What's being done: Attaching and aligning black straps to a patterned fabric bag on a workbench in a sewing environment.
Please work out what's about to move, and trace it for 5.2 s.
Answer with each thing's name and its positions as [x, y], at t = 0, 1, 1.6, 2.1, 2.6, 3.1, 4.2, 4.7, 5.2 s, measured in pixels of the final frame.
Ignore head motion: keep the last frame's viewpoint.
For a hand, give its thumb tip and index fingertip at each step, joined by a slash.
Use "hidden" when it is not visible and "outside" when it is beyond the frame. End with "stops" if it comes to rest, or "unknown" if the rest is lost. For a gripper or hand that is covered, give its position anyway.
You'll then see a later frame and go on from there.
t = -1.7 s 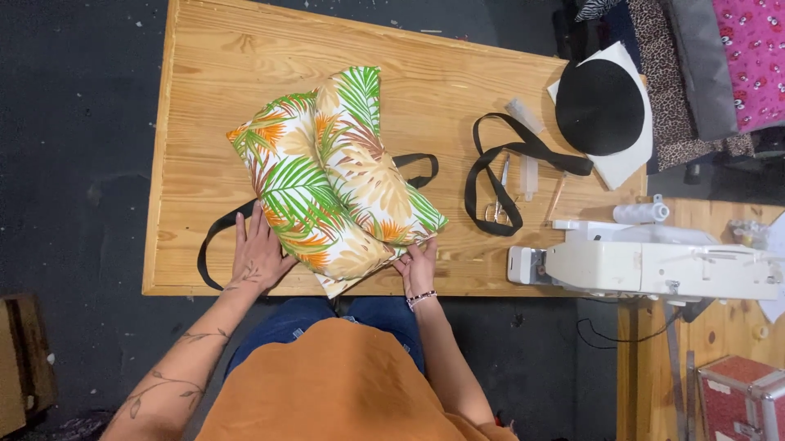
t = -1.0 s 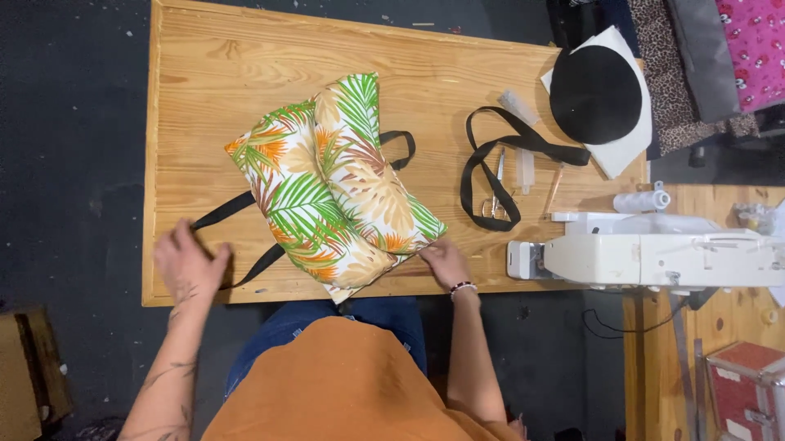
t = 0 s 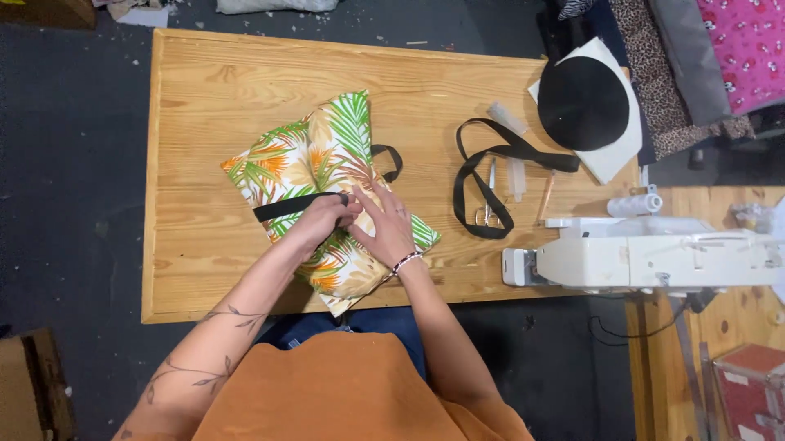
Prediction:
tropical leaf-print padded fabric bag: [329, 196] [331, 201] [325, 196] [294, 191] [294, 190] [293, 201] stops
black webbing strap: [300, 203] [396, 160] [429, 129] [451, 157] [522, 206] [468, 184] [444, 206] [426, 207] [429, 185]
black webbing strap: [493, 152] [493, 152] [493, 152] [493, 152] [493, 152] [493, 152] [493, 152] [489, 151] [514, 166]
left hand: [349, 210]/[361, 202] [263, 219]/[249, 233] [421, 240]/[404, 219] [395, 233]/[375, 215] [396, 230]/[381, 212] [483, 218]/[486, 199] [461, 253]/[454, 245] [440, 243]/[434, 233] [471, 206]/[467, 203]
right hand: [350, 227]/[353, 187] [410, 158]/[406, 162] [458, 125]/[461, 117] [539, 109]/[555, 110] [683, 156]/[688, 181] [503, 201]/[516, 180] [458, 244]/[455, 240] [489, 212]/[489, 202] [478, 207]/[483, 202]

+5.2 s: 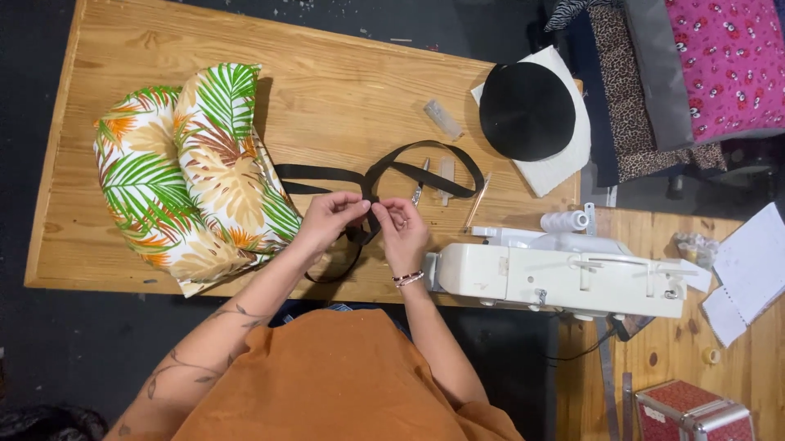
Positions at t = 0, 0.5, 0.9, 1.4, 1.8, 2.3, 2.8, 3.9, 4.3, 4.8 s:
black webbing strap: [325, 178] [330, 224] [334, 233] [324, 180] [330, 178] [327, 208] [325, 199] [322, 201] [323, 200] [315, 201]
black webbing strap: [411, 167] [410, 176] [409, 183] [412, 177] [405, 176] [395, 175] [385, 179] [381, 183] stops
left hand: [368, 205]/[368, 201] [354, 185]/[353, 182] [379, 195]/[378, 180] [386, 197]/[389, 187] [368, 200]/[372, 186] [314, 257]/[302, 258] [323, 251]/[325, 243] [329, 241]/[333, 235] [305, 236]/[307, 225] [274, 208]/[274, 184]
right hand: [376, 207]/[383, 202] [392, 207]/[393, 211] [395, 212]/[399, 200] [386, 211]/[384, 207] [378, 209]/[369, 218] [381, 214]/[381, 225] [386, 220]/[387, 217] [342, 233]/[341, 231] [377, 219]/[377, 219] [371, 283]/[367, 281]

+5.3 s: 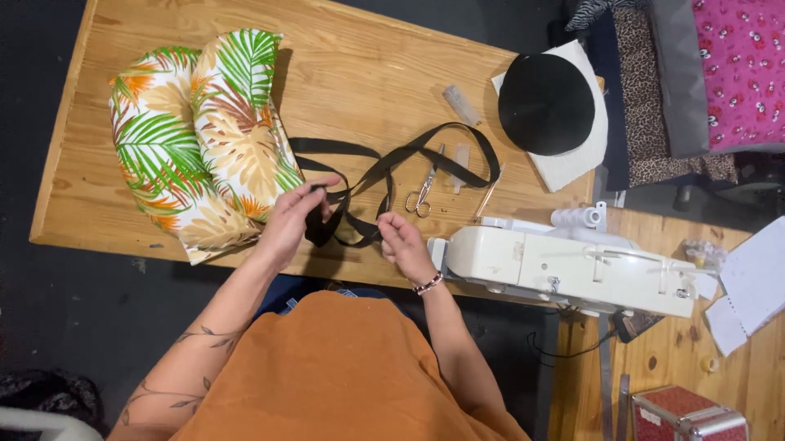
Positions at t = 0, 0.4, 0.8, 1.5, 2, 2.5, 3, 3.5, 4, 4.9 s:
left hand: [318, 189]/[333, 181] [341, 217]/[348, 194] [346, 241]/[351, 231] [353, 250]/[357, 226] [362, 216]/[361, 203] [367, 220]/[365, 207] [367, 216]/[369, 204] [368, 219]/[370, 204] [372, 221]/[373, 202] [377, 226]/[374, 201]
right hand: [383, 226]/[378, 225] [388, 222]/[386, 225] [380, 226]/[381, 232] [396, 199]/[394, 204] [393, 214]/[391, 218] stops

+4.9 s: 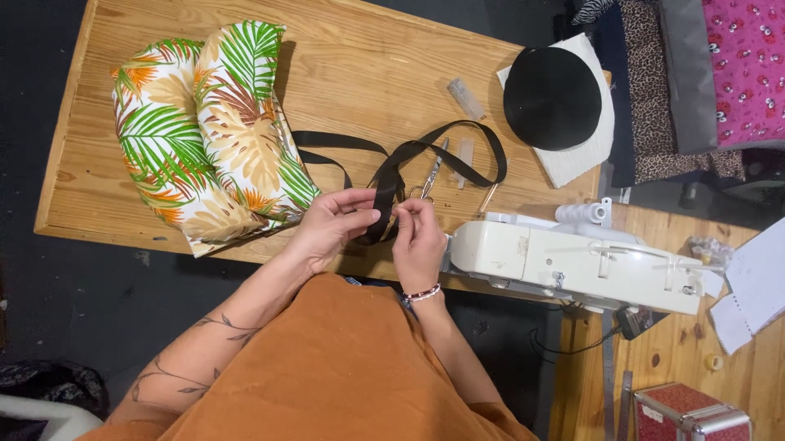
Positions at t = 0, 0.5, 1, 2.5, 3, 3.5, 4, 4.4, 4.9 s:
black webbing strap: [336, 164] [339, 164] [338, 164] [337, 197] [340, 184] [333, 194] [319, 151] [376, 209] [356, 315]
black webbing strap: [423, 143] [426, 142] [424, 141] [414, 135] [409, 137] [444, 121] [576, 186] [501, 321] [363, 343]
left hand: [382, 218]/[379, 192] [379, 218]/[377, 196] [377, 216]/[374, 196] [356, 175]/[358, 137] [380, 174]/[396, 100] [398, 137]/[382, 160] [352, 111]/[334, 119] [337, 195]/[328, 205] [354, 353]/[346, 348]
right hand: [403, 209]/[401, 210] [405, 208]/[400, 208] [396, 213]/[389, 206] [358, 188]/[382, 162] [375, 155]/[400, 119] [479, 106]/[517, 92] outside [678, 408]/[704, 415] [426, 348]/[441, 330]

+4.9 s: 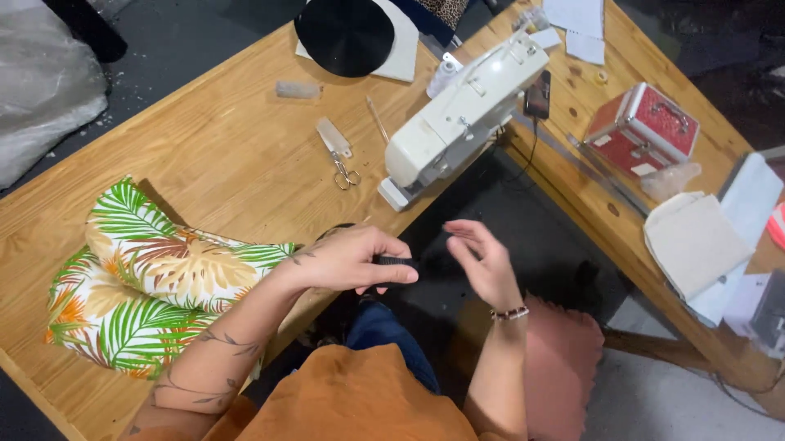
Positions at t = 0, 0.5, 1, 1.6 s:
tropical leaf-print padded fabric bag: [159, 279] [175, 297] [257, 325] [271, 332]
black webbing strap: [388, 261] [421, 294] [523, 332] [510, 343]
black webbing strap: [410, 269] [444, 297] [557, 334] [552, 354]
left hand: [411, 279]/[405, 285] [442, 315]/[436, 293] [542, 347]/[559, 335] [506, 353]/[489, 347]
right hand: [448, 242]/[445, 224] [450, 277]/[448, 292] [562, 308]/[560, 329] [568, 306]/[564, 325]

